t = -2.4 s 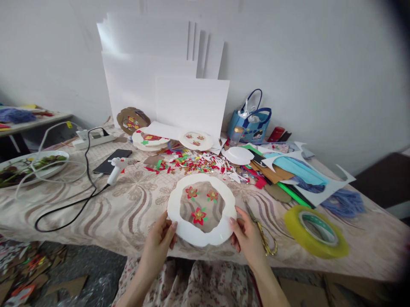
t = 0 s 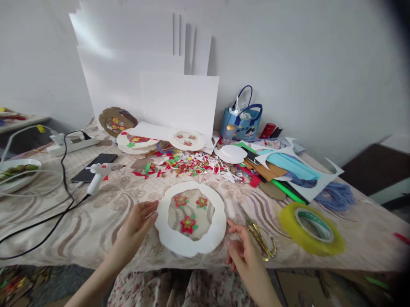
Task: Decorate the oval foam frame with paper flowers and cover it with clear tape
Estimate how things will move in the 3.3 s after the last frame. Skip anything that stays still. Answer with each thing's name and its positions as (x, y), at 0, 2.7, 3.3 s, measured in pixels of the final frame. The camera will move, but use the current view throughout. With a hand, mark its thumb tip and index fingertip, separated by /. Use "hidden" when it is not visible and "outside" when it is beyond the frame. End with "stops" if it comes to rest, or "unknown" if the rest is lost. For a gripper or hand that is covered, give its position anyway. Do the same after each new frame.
yellowish roll of clear tape: (311, 229) (287, 210) (264, 218)
right hand: (228, 240)/(230, 236) (302, 217)/(296, 211) (274, 229)/(276, 220)

